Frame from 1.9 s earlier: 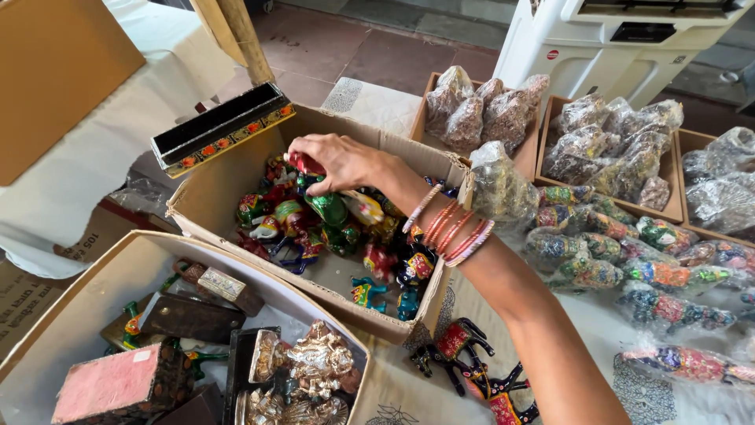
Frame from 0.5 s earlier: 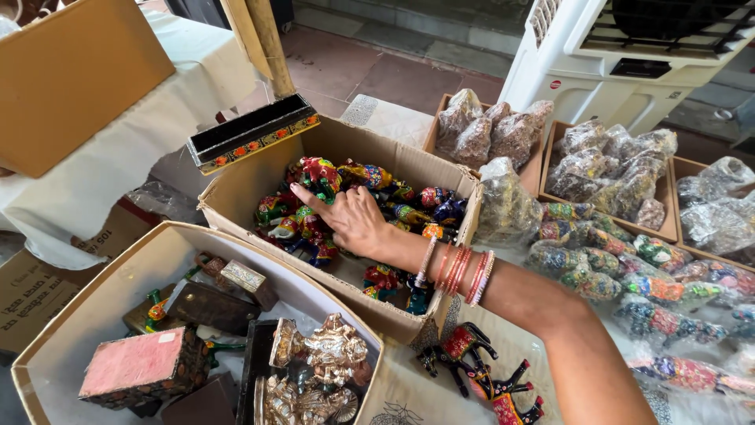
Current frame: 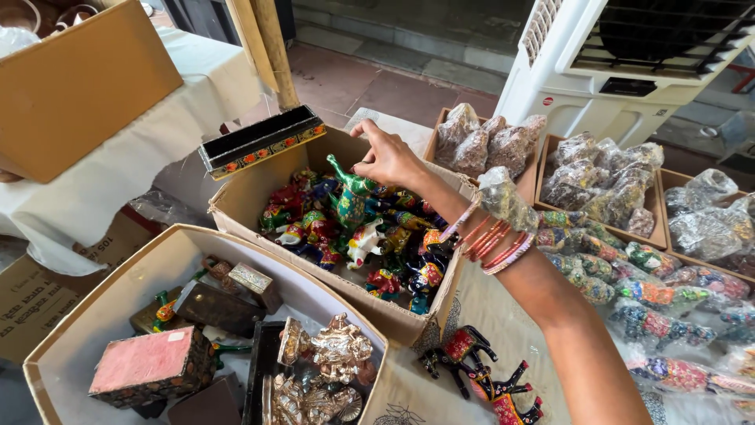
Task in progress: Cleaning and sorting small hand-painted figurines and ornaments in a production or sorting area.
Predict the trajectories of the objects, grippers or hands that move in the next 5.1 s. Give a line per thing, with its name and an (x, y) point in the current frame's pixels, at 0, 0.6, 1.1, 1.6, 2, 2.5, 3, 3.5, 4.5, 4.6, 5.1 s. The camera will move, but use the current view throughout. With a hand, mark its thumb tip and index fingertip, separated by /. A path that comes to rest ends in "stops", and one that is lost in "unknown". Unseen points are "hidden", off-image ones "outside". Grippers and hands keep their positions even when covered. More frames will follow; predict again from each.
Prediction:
green painted animal figurine: (350, 198) (576, 354) outside (581, 388) (581, 409) (536, 342) (552, 351) (553, 351) (579, 370) stops
right hand: (357, 170)/(355, 137) (657, 348)/(646, 325) outside (656, 397)/(649, 390) (649, 404)/(648, 397) (588, 325)/(581, 319) (578, 338)/(576, 326) (574, 376)/(580, 327) outside outside outside

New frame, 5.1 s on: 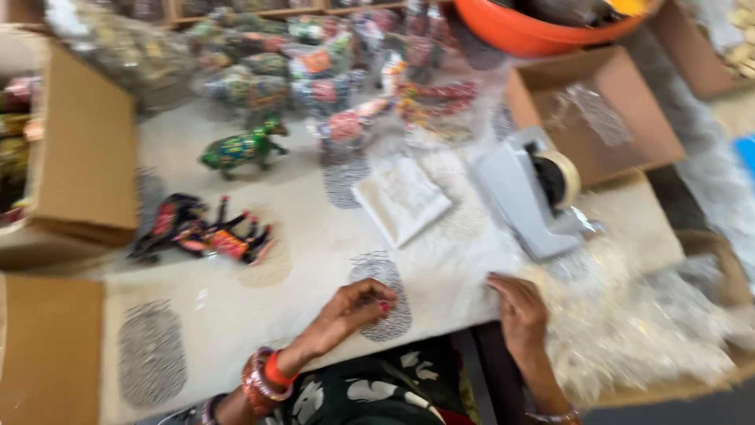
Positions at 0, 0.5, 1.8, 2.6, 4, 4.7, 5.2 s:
green painted animal figurine: (239, 149) (239, 149) (239, 149) (239, 149) (239, 149) (239, 149) (255, 167)
black horse figurine with red and orange saddle: (230, 242) (230, 242) (230, 242) (230, 242) (206, 278) (181, 300) (181, 300)
left hand: (380, 306)/(390, 298) (338, 294)/(343, 281) (202, 255)/(175, 229) (150, 275)/(126, 254) (215, 296)/(203, 274) (241, 207)/(205, 160) (269, 190)/(242, 166)
right hand: (497, 291)/(491, 277) (499, 317)/(493, 291) (506, 291)/(518, 268) (541, 274)/(540, 259) (497, 271)/(495, 260) (361, 230)/(379, 188) (386, 206)/(394, 188)

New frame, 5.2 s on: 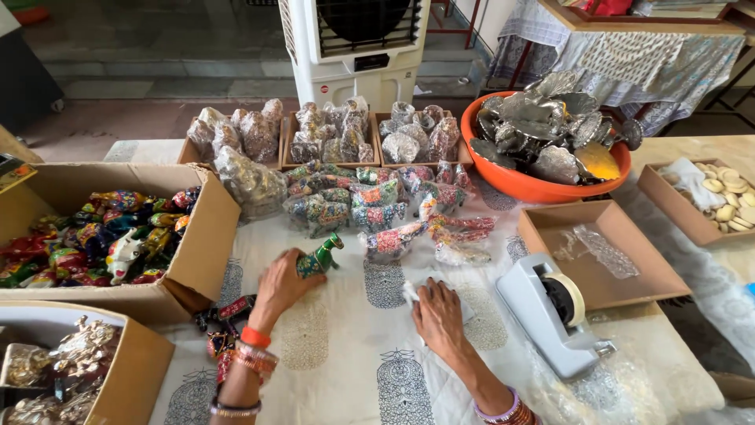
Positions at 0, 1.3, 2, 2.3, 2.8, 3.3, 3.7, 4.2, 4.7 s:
green painted animal figurine: (316, 260) (324, 269) (317, 277) (336, 303) (335, 310) (329, 311) (320, 288) (303, 296) (307, 307)
white cleaning cloth: (427, 301) (307, 293) (309, 291) (346, 286) (340, 289) (339, 292) (315, 318) (363, 325) (350, 349)
left hand: (323, 278)/(306, 258) (316, 306)/(331, 290) (330, 313)/(329, 292) (316, 304)/(333, 280) (312, 301)/(328, 282) (310, 296)/(327, 280) (303, 297)/(323, 286) (286, 286)/(309, 275) (288, 295)/(332, 281)
right hand: (416, 305)/(423, 290) (310, 320)/(308, 284) (313, 329)/(307, 295) (342, 300)/(348, 268) (337, 307)/(338, 273) (345, 305)/(347, 273) (322, 342)/(313, 312) (369, 322)/(363, 312) (343, 314)/(346, 302)

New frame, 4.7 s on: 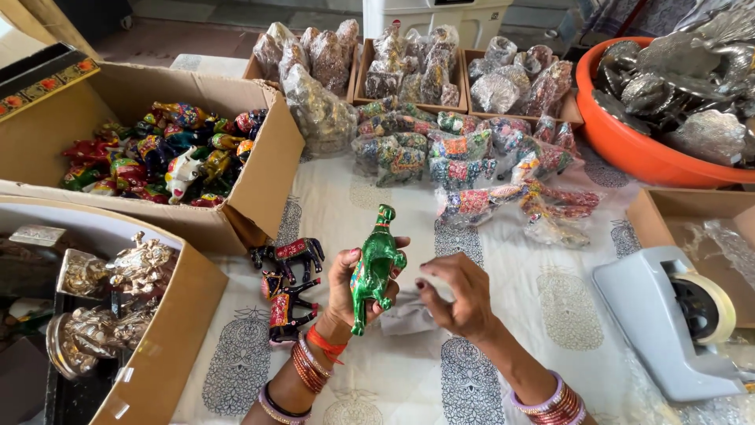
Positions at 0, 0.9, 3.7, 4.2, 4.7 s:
green painted animal figurine: (374, 267) (390, 279) hidden (390, 272) (394, 266)
left hand: (354, 249)/(404, 241) (378, 257)/(427, 256) unknown
right hand: (416, 282)/(422, 270) (408, 307)/(398, 296) outside unknown

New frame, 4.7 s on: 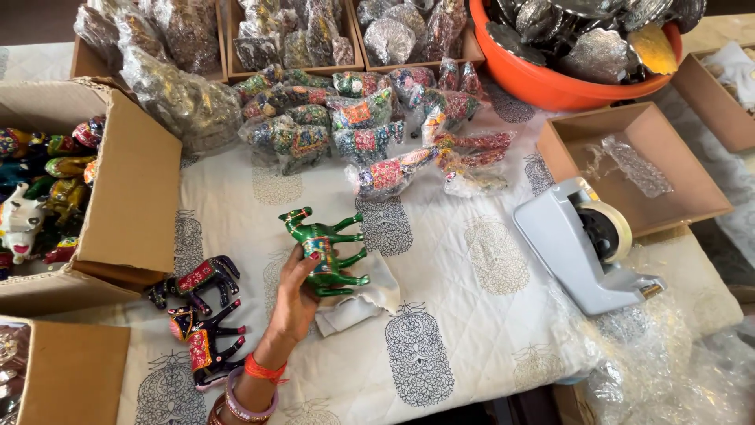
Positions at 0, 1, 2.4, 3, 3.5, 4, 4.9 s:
green painted animal figurine: (321, 255) (342, 266) (368, 284) (352, 275) (362, 279) (367, 279) (337, 248)
white cleaning cloth: (360, 295) (364, 257) (370, 233) (362, 239) (359, 231) (368, 237) (365, 264)
left hand: (314, 258)/(323, 240) (328, 269)/(320, 236) (353, 295)/(343, 256) (348, 284)/(340, 245) (357, 290)/(349, 247) (361, 294)/(355, 251) (340, 290)/(343, 263)

